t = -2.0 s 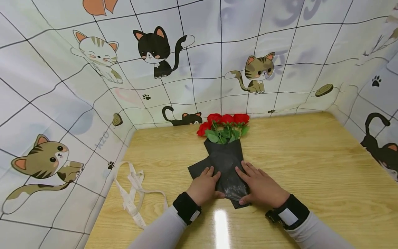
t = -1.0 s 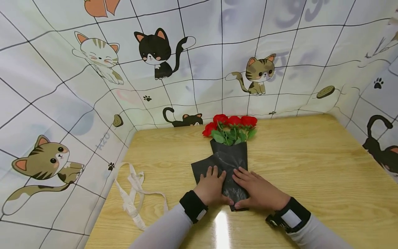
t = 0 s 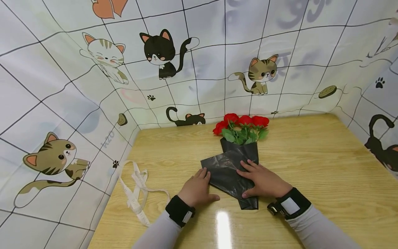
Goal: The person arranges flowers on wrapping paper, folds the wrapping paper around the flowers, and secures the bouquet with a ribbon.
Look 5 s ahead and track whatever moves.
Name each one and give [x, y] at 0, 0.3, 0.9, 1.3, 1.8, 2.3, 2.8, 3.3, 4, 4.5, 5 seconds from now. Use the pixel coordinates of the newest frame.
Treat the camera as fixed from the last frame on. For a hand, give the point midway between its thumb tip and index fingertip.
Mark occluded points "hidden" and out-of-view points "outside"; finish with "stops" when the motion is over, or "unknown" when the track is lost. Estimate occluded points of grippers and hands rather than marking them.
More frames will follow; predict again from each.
red rose bouquet in black wrapping paper: [240, 158] [251, 158] [284, 157] [291, 156] stops
long cream ribbon: [139, 192] [139, 192] [139, 192] [145, 193] [148, 189] [173, 187] [224, 192] [226, 186] [231, 183] [241, 204] [240, 209]
left hand: [216, 184] [196, 166] [147, 167] [146, 175] [149, 165] [220, 179] [230, 197] [207, 184] [152, 170] [150, 191] [152, 200]
right hand: [242, 183] [253, 182] [287, 179] [295, 176] [289, 169] [230, 182] [236, 201] [256, 197] [344, 198] unknown

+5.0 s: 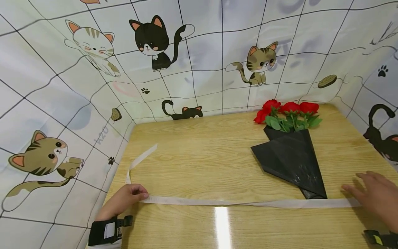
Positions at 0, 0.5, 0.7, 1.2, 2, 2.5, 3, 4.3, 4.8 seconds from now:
red rose bouquet in black wrapping paper: [290, 147] [290, 147] [290, 147] [290, 147] [288, 148] [284, 143] [276, 143] [252, 121] [247, 130]
left hand: [150, 197] [147, 202] [145, 202] [145, 202] [151, 195] [159, 188] [186, 174] [236, 149] [239, 156]
right hand: [352, 185] [348, 197] [345, 195] [325, 163] [308, 162] [294, 157] [280, 157] [242, 141] [247, 139]

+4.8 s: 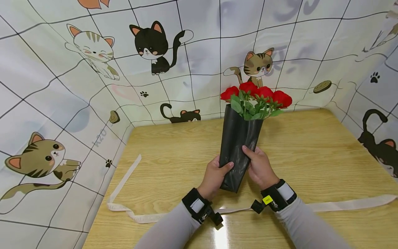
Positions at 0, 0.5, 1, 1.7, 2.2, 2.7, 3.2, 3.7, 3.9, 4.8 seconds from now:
red rose bouquet in black wrapping paper: [244, 133] [235, 139] [232, 171] [233, 182] [232, 179] [227, 158] stops
long cream ribbon: [236, 210] [236, 210] [236, 210] [236, 210] [236, 210] [232, 184] [231, 181] [230, 179] [225, 177] [222, 161]
left hand: [236, 159] [228, 156] [226, 179] [229, 197] [228, 200] [222, 174] [206, 171] [190, 177] [188, 170] [229, 149]
right hand: [245, 142] [239, 155] [241, 184] [243, 194] [240, 200] [234, 173] stops

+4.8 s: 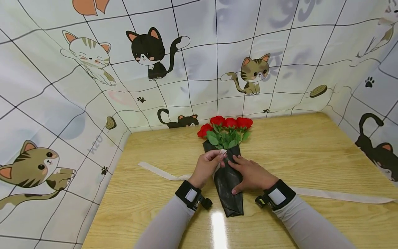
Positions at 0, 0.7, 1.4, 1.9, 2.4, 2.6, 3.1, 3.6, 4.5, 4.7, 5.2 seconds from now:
long cream ribbon: [220, 166] [222, 166] [224, 166] [223, 160] [223, 161] [222, 160] [223, 159] [223, 158] [225, 160] [226, 160] [221, 157]
left hand: [227, 154] [226, 155] [227, 159] [224, 158] [224, 158] [225, 158] [225, 156] [223, 154] [225, 155] [225, 156] [218, 157]
right hand: [232, 176] [263, 185] [221, 158] [224, 149] [225, 148] [226, 154] [228, 154] [230, 152] [240, 159] [246, 158] [267, 161]

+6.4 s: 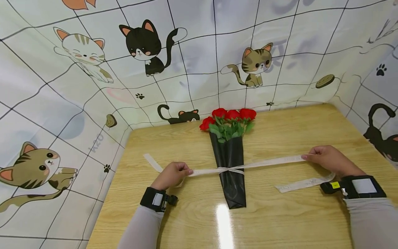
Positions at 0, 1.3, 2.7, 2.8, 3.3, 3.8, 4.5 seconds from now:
left hand: [193, 174] [184, 178] [206, 153] [210, 151] [221, 146] [227, 150] [226, 151]
right hand: [309, 160] [331, 158] [330, 157] [331, 157] [325, 156] [304, 139] [224, 113]

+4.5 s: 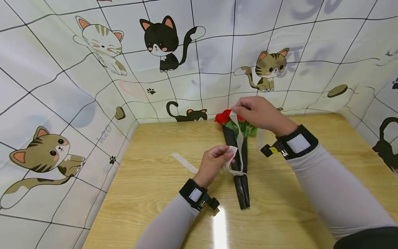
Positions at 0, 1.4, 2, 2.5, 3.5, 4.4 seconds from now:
long cream ribbon: [239, 167] [231, 161] [232, 161] [231, 161] [235, 161] [239, 165]
left hand: [235, 152] [238, 159] [222, 163] [198, 156] [195, 130] [270, 209]
right hand: [237, 113] [238, 158] [249, 157] stops

